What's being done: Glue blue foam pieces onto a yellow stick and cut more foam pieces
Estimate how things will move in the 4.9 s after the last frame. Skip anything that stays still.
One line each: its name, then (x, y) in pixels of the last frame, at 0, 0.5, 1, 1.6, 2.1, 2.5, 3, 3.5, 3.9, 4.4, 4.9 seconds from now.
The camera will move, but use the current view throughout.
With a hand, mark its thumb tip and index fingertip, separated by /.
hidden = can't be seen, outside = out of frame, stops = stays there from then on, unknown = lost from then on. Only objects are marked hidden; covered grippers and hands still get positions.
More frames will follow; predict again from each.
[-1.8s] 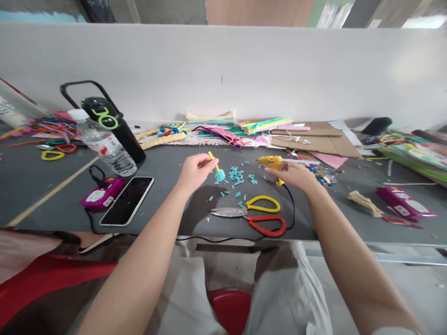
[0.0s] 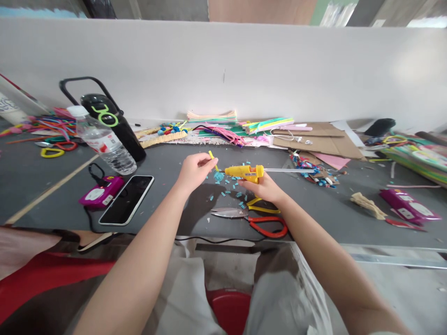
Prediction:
yellow stick with blue foam head: (216, 167) (212, 164) (214, 165) (210, 165) (209, 165) (224, 175) stops
yellow hot glue gun: (248, 172) (254, 171) (279, 164) stops
small blue foam piece: hidden hidden hidden hidden (222, 175) (231, 165) (233, 164) (235, 164) (237, 164) (231, 168) (232, 170)
left hand: (219, 160)/(214, 168) (215, 157)/(212, 164) (216, 157)/(213, 164) (212, 158)/(209, 165) (212, 159)/(210, 166) (227, 168)/(224, 173) (232, 170)/(228, 175) (235, 170)/(226, 178) (230, 166)/(222, 175) (230, 168)/(223, 177) (231, 169)/(226, 177)
right hand: (239, 182)/(236, 177) (246, 178)/(244, 174) (268, 173)/(277, 176) (235, 181)/(233, 182) (225, 177)/(224, 178) (236, 169)/(232, 164) (231, 171)/(233, 171) (231, 171)/(234, 171) (238, 161)/(238, 169) (232, 169)/(232, 171) (233, 172)/(233, 174)

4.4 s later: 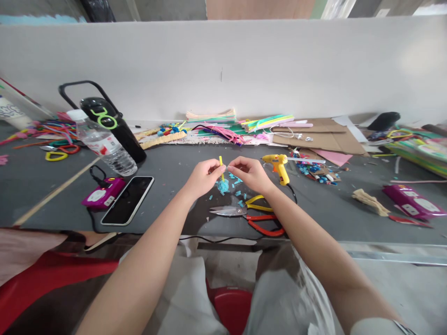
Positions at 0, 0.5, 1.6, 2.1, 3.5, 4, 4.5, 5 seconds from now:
yellow stick with blue foam head: (223, 175) (223, 176) (220, 167) (220, 168) (220, 165) (216, 164) stops
yellow hot glue gun: (279, 164) (279, 164) (279, 164) (279, 164) (279, 164) (279, 164) (276, 162) (246, 168)
left hand: (227, 167)/(220, 176) (228, 168)/(223, 176) (221, 160)/(220, 167) (223, 162)/(220, 169) (221, 159)/(221, 164) (217, 157)/(215, 165) stops
right hand: (228, 169)/(229, 170) (230, 171)/(230, 173) (226, 174)/(228, 175) (226, 175)/(229, 178) (226, 172)/(226, 170) (246, 171)/(257, 181) (267, 170)/(278, 173) (240, 176)/(241, 182)

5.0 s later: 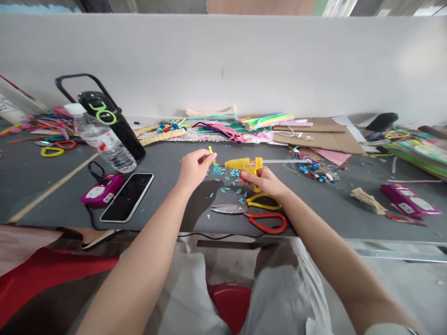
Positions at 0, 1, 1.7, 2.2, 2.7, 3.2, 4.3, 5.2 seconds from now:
yellow stick with blue foam head: (214, 162) (215, 162) (214, 160) (209, 157) (211, 158) (212, 159) (225, 171) (228, 173)
yellow hot glue gun: (247, 166) (247, 166) (247, 166) (257, 163) (273, 160) stops
left hand: (215, 156)/(214, 161) (217, 156)/(215, 162) (216, 154)/(214, 160) (209, 150)/(210, 157) (213, 150)/(213, 157) (214, 152)/(214, 158) (229, 164)/(225, 171) (232, 167)/(228, 175)
right hand: (241, 173)/(242, 180) (241, 174)/(247, 185) (241, 175)/(249, 185) (250, 169)/(254, 175) (265, 169)/(277, 167) (250, 173)/(249, 175) (240, 166)/(238, 165) (232, 166)/(232, 166)

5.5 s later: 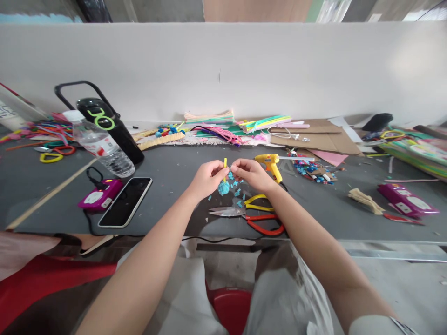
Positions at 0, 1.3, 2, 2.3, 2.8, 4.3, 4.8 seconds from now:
yellow stick with blue foam head: (225, 176) (219, 167) (220, 167) stops
left hand: (231, 170)/(225, 177) (223, 161)/(221, 166) (224, 160)/(221, 167) (225, 161)/(222, 167) (225, 161)/(223, 166) (229, 162)/(227, 163) (229, 161)/(227, 165)
right hand: (231, 169)/(233, 173) (228, 172)/(232, 177) (227, 172)/(231, 178) (228, 172)/(231, 178) (227, 174)/(230, 179) stops

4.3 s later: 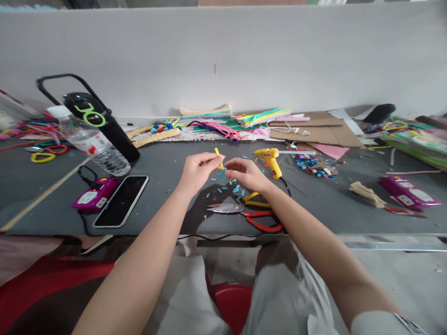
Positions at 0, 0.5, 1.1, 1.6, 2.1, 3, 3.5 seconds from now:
yellow stick with blue foam head: (221, 164) (221, 163) (221, 164) (222, 164) (218, 162) (208, 158) (207, 157)
left hand: (226, 157)/(224, 159) (225, 156)/(224, 161) (225, 157)/(225, 160) (226, 158)/(225, 160) (221, 155)/(220, 156) (208, 148)/(207, 150) (209, 148)/(207, 150)
right hand: (224, 173)/(224, 169) (225, 172)/(224, 170) (227, 173)/(225, 171) (227, 173)/(225, 171) (229, 167)/(226, 167) (230, 166)/(235, 174) (249, 173)/(263, 183)

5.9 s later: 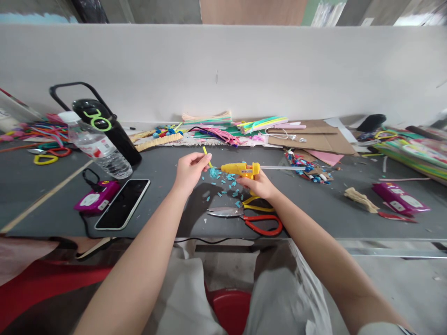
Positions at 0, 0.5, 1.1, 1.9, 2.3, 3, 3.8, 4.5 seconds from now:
yellow stick with blue foam head: (210, 163) (207, 161) (207, 160) (207, 162) (208, 163) (224, 173) stops
yellow hot glue gun: (244, 169) (256, 166) (268, 162) stops
left hand: (213, 155)/(211, 159) (208, 153)/(207, 156) (209, 152)/(208, 155) (210, 153)/(208, 156) (213, 154)/(211, 158) (229, 168)/(226, 175) stops

